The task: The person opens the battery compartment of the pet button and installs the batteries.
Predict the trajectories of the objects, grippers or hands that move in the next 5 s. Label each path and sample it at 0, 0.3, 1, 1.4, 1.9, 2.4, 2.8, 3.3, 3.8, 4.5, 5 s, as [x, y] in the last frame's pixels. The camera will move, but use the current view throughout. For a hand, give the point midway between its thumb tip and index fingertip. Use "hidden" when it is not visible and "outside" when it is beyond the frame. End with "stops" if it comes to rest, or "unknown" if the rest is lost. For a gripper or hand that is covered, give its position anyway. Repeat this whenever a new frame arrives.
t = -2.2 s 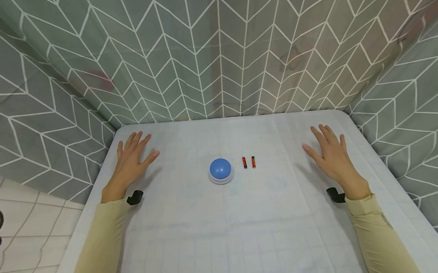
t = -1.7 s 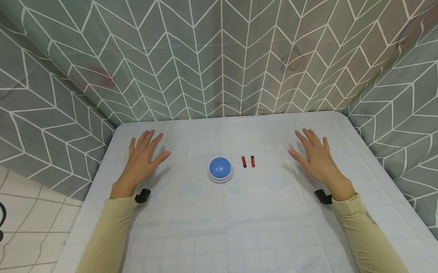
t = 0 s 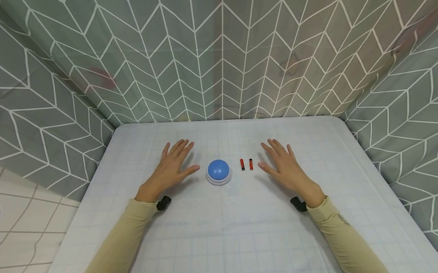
left hand: [193, 156] [197, 156] [207, 159] [214, 163] [221, 167] [223, 172] [221, 174] [220, 172] [221, 174] [223, 172] [225, 172]

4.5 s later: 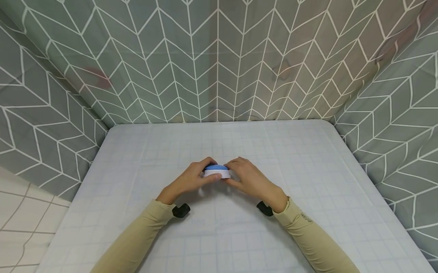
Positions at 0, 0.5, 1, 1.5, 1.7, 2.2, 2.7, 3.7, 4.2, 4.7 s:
right hand: [222, 176] [222, 174] [222, 175] [221, 176] [221, 176] [222, 178] [221, 176] [216, 176] [216, 183] [218, 183]

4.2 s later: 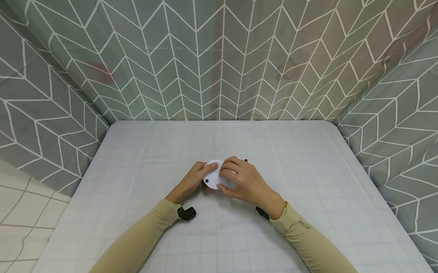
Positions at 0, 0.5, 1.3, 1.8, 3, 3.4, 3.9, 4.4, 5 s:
white battery cover: [216, 180] [216, 180] [216, 180] [216, 180] [221, 180] [222, 181] [222, 182] [229, 173] [239, 164]
right hand: [219, 182] [220, 183] [221, 184] [219, 183] [221, 185] [220, 185] [222, 184] [229, 175] [239, 167]

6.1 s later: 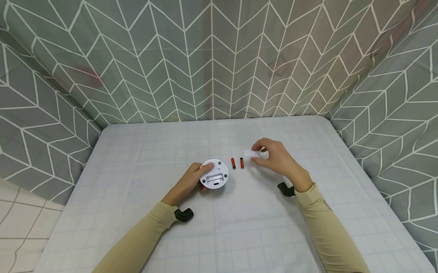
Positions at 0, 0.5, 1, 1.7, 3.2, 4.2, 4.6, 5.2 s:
white battery cover: [252, 154] [258, 153] [261, 154] [262, 156] hidden hidden hidden hidden
red and black battery: [242, 163] [242, 163] [242, 163] [242, 163] [241, 163] [247, 166] [244, 164] [235, 169]
right hand: [252, 156] [258, 156] [262, 156] [263, 158] [244, 166] [244, 168] [240, 166] [230, 170]

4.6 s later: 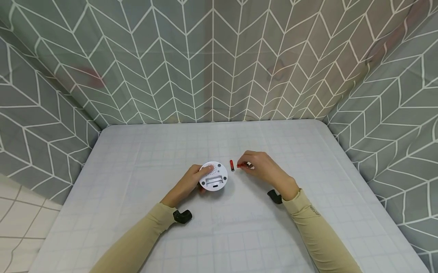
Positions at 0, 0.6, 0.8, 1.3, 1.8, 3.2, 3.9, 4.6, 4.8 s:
red and black battery: [243, 165] [235, 168] [231, 171] [227, 176] [222, 178] [213, 180] stops
right hand: [239, 168] [229, 172] [226, 175] [223, 179] [217, 181] stops

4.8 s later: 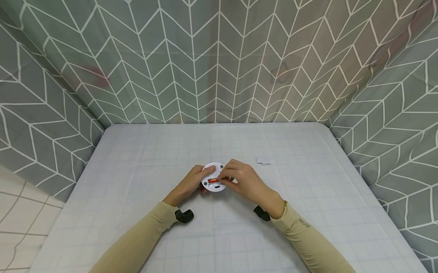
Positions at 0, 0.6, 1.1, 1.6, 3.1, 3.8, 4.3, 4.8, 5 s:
red and black battery: hidden hidden [234, 164] [234, 168] [239, 173] [238, 168] [232, 173] [227, 179] [225, 182]
right hand: [218, 183] [225, 170] [229, 162] [228, 171] [235, 174] [231, 168] [226, 174] [223, 183] [221, 184]

